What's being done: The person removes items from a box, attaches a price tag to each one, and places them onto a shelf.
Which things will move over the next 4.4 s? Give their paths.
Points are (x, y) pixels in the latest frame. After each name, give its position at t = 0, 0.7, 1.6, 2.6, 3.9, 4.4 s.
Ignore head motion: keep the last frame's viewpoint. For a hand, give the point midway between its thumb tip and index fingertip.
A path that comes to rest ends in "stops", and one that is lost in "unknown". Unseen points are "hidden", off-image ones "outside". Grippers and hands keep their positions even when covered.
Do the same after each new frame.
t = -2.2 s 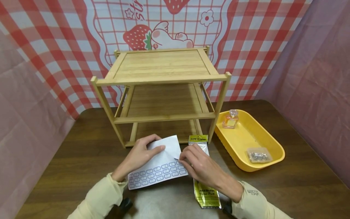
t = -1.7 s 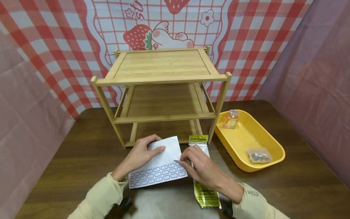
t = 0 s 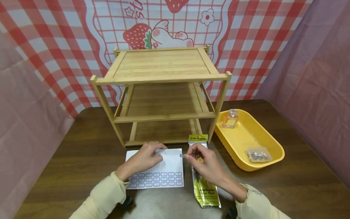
small blue-bordered price tag: (183, 156) (185, 155) (186, 155) (183, 155) (191, 159) (196, 162)
left hand: (168, 152) (166, 157) (165, 158) (183, 154) (192, 158) (196, 161)
right hand: (190, 155) (192, 155) (193, 154) (191, 154) (199, 158) (203, 162)

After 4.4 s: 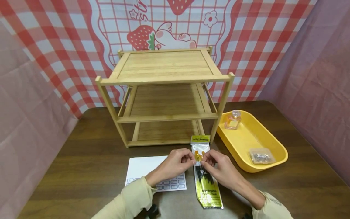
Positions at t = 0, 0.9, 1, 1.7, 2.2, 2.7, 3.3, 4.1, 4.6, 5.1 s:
small blue-bordered price tag: (199, 163) (202, 168) (202, 169) stops
left hand: (198, 162) (202, 167) (202, 167) (203, 170) (203, 169) (204, 170) (203, 170) (202, 168) (195, 161) (195, 161)
right hand: (205, 162) (209, 168) (209, 168) (210, 169) (210, 169) (210, 170) (210, 170) (213, 167) (216, 164) (216, 165)

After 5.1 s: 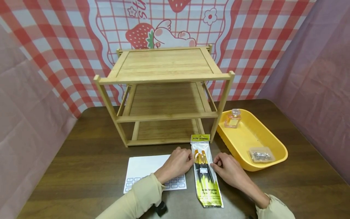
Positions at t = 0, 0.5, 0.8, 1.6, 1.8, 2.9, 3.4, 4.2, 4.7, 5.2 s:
small blue-bordered price tag: (203, 170) (203, 170) (204, 170) (205, 167) (205, 166) (204, 160) (206, 156) (206, 148) (205, 144) (204, 139)
pack of artist brushes: (205, 171) (204, 170) (204, 168) (205, 163) (206, 161) (206, 155) (208, 150) (208, 140) (208, 136) (207, 131)
left hand: (195, 160) (196, 160) (196, 159) (203, 152) (203, 152) (201, 145) (193, 145) (168, 138) (153, 136) (136, 131)
right hand: (216, 164) (216, 164) (216, 163) (217, 157) (217, 157) (211, 160) (212, 157) (213, 150) (212, 145) (211, 140)

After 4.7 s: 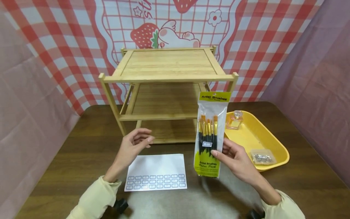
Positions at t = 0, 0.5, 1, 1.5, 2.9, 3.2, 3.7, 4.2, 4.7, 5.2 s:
small blue-bordered price tag: (207, 144) (206, 140) (206, 135) (206, 131) (203, 124) (204, 121) (205, 110) (204, 99) (202, 90) (201, 81)
pack of artist brushes: (210, 136) (209, 131) (209, 127) (210, 122) (208, 114) (209, 110) (210, 97) (210, 85) (208, 74) (207, 64)
left hand: (155, 135) (139, 130) (127, 125) (121, 121) (124, 113) stops
right hand: (214, 146) (213, 140) (213, 137) (213, 133) (211, 125) (211, 122) (212, 112) (212, 102) (209, 93) (208, 85)

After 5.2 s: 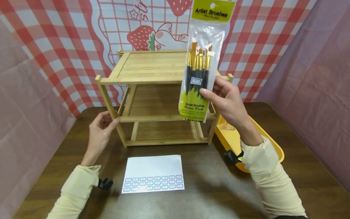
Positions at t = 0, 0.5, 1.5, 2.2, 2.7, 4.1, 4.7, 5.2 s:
small blue-bordered price tag: (196, 81) (194, 71) (188, 57) (183, 49) (180, 44) (174, 41) (172, 47) (171, 54)
pack of artist brushes: (202, 64) (199, 53) (193, 39) (188, 31) (185, 28) (177, 32) (175, 39) (173, 49)
right hand: (204, 86) (202, 77) (196, 64) (192, 56) (190, 53) (182, 48) (181, 54) (181, 59)

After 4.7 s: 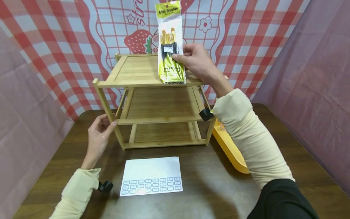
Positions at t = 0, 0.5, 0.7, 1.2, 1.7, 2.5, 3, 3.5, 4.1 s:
small blue-bordered price tag: (168, 50) (168, 57) (167, 58) (168, 60) (168, 64) stops
pack of artist brushes: (171, 43) (169, 52) (168, 53) (169, 56) (169, 60) stops
right hand: (177, 57) (178, 62) (178, 62) (179, 63) (179, 65) (180, 62) (182, 60) (187, 66) (198, 82)

